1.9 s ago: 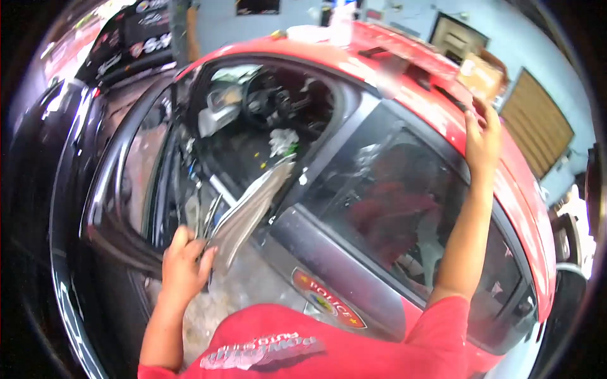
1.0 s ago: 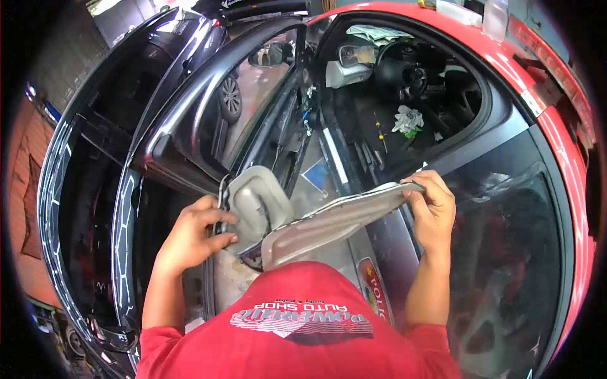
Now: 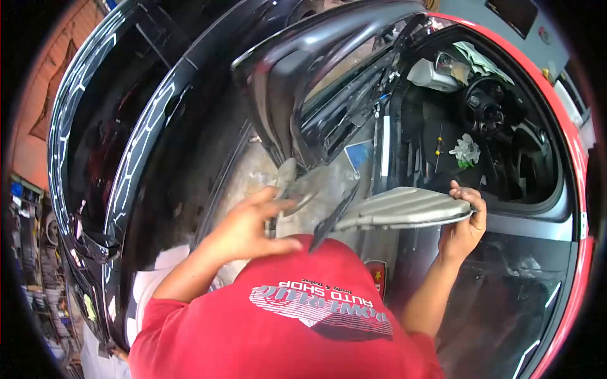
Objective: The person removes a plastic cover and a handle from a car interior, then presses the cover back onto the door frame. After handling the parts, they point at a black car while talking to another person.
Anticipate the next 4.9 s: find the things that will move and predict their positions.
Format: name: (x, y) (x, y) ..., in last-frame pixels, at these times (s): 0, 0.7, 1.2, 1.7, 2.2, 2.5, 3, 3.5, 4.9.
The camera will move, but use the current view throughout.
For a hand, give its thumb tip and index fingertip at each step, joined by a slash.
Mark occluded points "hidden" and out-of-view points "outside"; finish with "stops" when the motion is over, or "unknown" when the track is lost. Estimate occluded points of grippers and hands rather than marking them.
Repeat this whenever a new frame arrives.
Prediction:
large ribbed beige plastic cover: (403, 208) (393, 229) (387, 303) (492, 265) hidden hidden hidden hidden hidden
small beige plastic cover with oval bulge: (285, 180) (353, 193) (312, 197) (285, 201) (315, 208) (341, 221) (367, 219) (333, 224) (137, 238)
black triangular plastic trim piece: (331, 221) (317, 221) (259, 197) (265, 205) (273, 215) (286, 220) (315, 230) (274, 248) (157, 263)
left hand: (287, 242)/(292, 205) (322, 214)/(331, 210) (273, 193)/(266, 189) (259, 194)/(255, 203) (282, 186)/(280, 206) (307, 190)/(310, 200) (329, 203)/(321, 216) (286, 229)/(288, 234) (142, 250)/(154, 254)
right hand: (459, 201)/(462, 195) (457, 245)/(456, 241) (478, 309)/(491, 299) (539, 332)/(554, 320) unknown

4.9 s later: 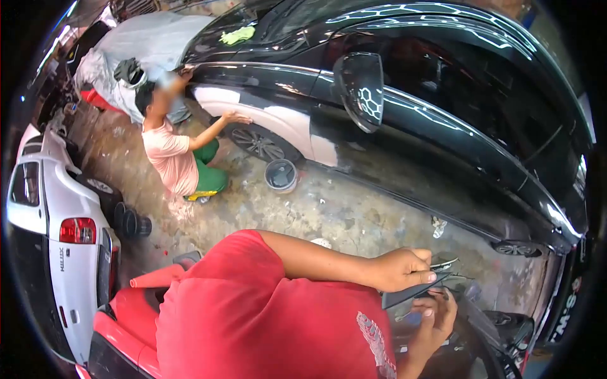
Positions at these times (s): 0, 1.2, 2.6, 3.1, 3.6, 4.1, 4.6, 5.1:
small beige plastic cover with oval bulge: (442, 264) (428, 207) (430, 208) (429, 217) (430, 221) (435, 240) (448, 247) (440, 219)
black triangular plastic trim piece: (412, 292) (406, 247) (411, 247) (406, 253) (405, 259) (409, 273) (416, 282) (409, 310)
left hand: (432, 279)/(418, 281) (427, 227)/(410, 236) (429, 226)/(412, 232) (424, 234)/(407, 239) (425, 237)/(407, 241) (425, 261)/(416, 257) (432, 275)/(430, 268) (423, 244)/(435, 246)
right hand: (430, 308)/(447, 289) (417, 284)/(415, 282) (452, 293)/(444, 297) (422, 291)/(421, 289) (426, 289)/(421, 285) (427, 289)/(429, 289) (448, 272)/(473, 260) (429, 280)/(433, 259)

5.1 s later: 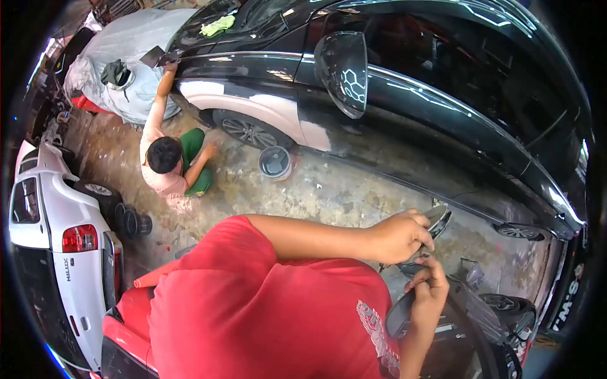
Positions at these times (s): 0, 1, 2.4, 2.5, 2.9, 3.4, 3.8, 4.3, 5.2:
small beige plastic cover with oval bulge: (434, 216) (438, 222) (428, 207) (428, 209) (432, 216) (362, 148) hidden hidden hidden
black triangular plastic trim piece: (400, 313) hidden (410, 322) (410, 322) (403, 317) (407, 213) (393, 171) (409, 139) (414, 137)
left hand: (416, 243)/(428, 245) (421, 248)/(419, 243) (419, 237)/(420, 230) (419, 246)/(423, 235) (417, 243)/(414, 238) (358, 162)/(356, 162) (361, 140)/(351, 149) (371, 138)/(354, 146) (383, 125)/(365, 141)
right hand: (422, 281)/(426, 258) (422, 291)/(433, 261) (430, 292)/(452, 253) (430, 293)/(453, 252) (416, 286)/(443, 241) (408, 180)/(405, 161) (367, 153)/(361, 145) (378, 132)/(373, 132) (384, 129)/(382, 131)

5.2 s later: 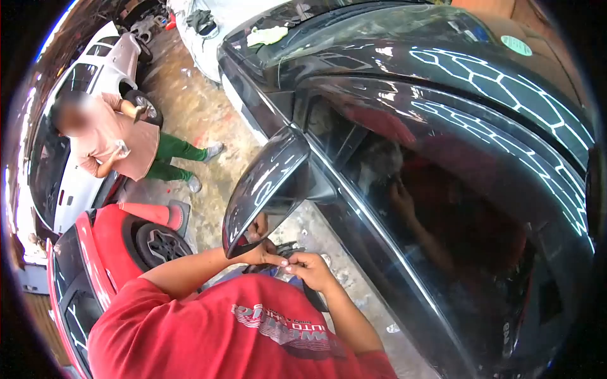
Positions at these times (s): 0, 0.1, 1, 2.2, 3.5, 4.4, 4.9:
small beige plastic cover with oval bulge: hidden hidden (235, 251) (212, 330) (211, 374) outside outside
small beige plastic cover with black sealant edge: hidden hidden hidden (211, 325) (213, 374) hidden hidden
black triangular plastic trim piece: (317, 298) (318, 295) (250, 289) (213, 324) (210, 368) outside outside
left hand: (286, 266)/(268, 262) (280, 255)/(266, 240) (222, 269)/(226, 261) (196, 324)/(200, 314) (198, 365)/(204, 361) (191, 377)/(195, 376) outside
right hand: (288, 268)/(287, 267) (298, 262)/(295, 263) (262, 259)/(259, 256) (202, 364)/(203, 360) outside/(207, 378) outside outside

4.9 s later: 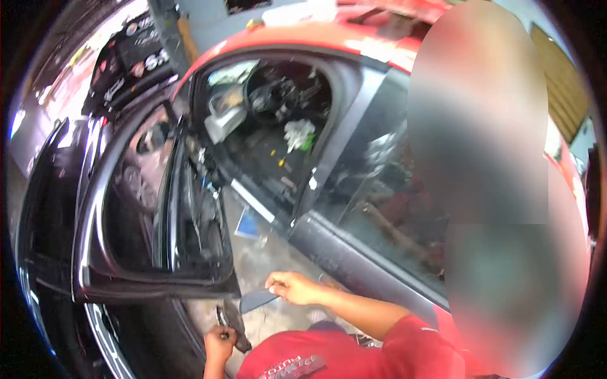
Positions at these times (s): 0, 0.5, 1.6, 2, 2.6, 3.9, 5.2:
small beige plastic cover with oval bulge: (233, 322) (241, 304) (243, 315) (259, 322) (259, 291) (306, 308) (532, 107)
small beige plastic cover with black sealant edge: hidden (234, 305) hidden hidden (216, 287) (248, 325) (187, 318)
black triangular plastic trim piece: (257, 300) (519, 109) hidden hidden hidden (477, 62) (477, 62)
left hand: (235, 334)/(232, 332) (238, 320)/(242, 320) (234, 337)/(240, 336) (220, 350)/(228, 347) (222, 303)/(223, 285) (233, 333)/(237, 315) (174, 339)/(170, 336)
right hand: (274, 289)/(269, 286) (562, 152)/(563, 139) (417, 213)/(418, 172) (286, 311)/(282, 299) (277, 282)/(275, 257) (318, 310)/(306, 295) (555, 117)/(554, 100)

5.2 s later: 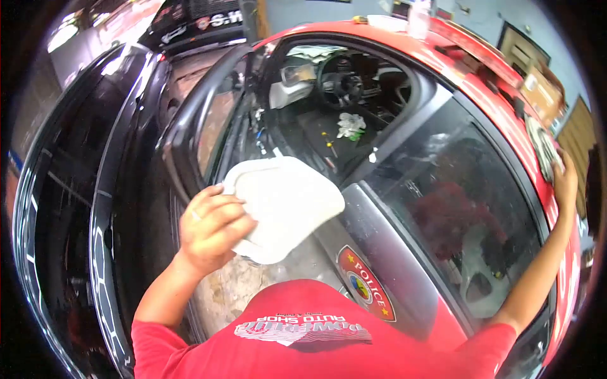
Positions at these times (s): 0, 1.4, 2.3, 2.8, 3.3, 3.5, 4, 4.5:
small beige plastic cover with black sealant edge: (280, 208) (291, 239) (290, 245) (220, 229) (282, 251) (282, 257) (318, 235) (302, 232)
left hand: (247, 232)/(251, 223) (283, 254)/(284, 230) (259, 253)/(257, 247) (199, 251)/(196, 249) (245, 273)/(245, 266) (252, 287)/(247, 271) (155, 268)/(153, 272) (177, 291)/(177, 294)
right hand: (564, 161)/(567, 149) (315, 240)/(314, 243) (313, 251)/(310, 252) (326, 245)/(321, 241) (301, 252)/(295, 233) (305, 254)/(303, 248) (343, 237)/(344, 234) (317, 231)/(316, 219)

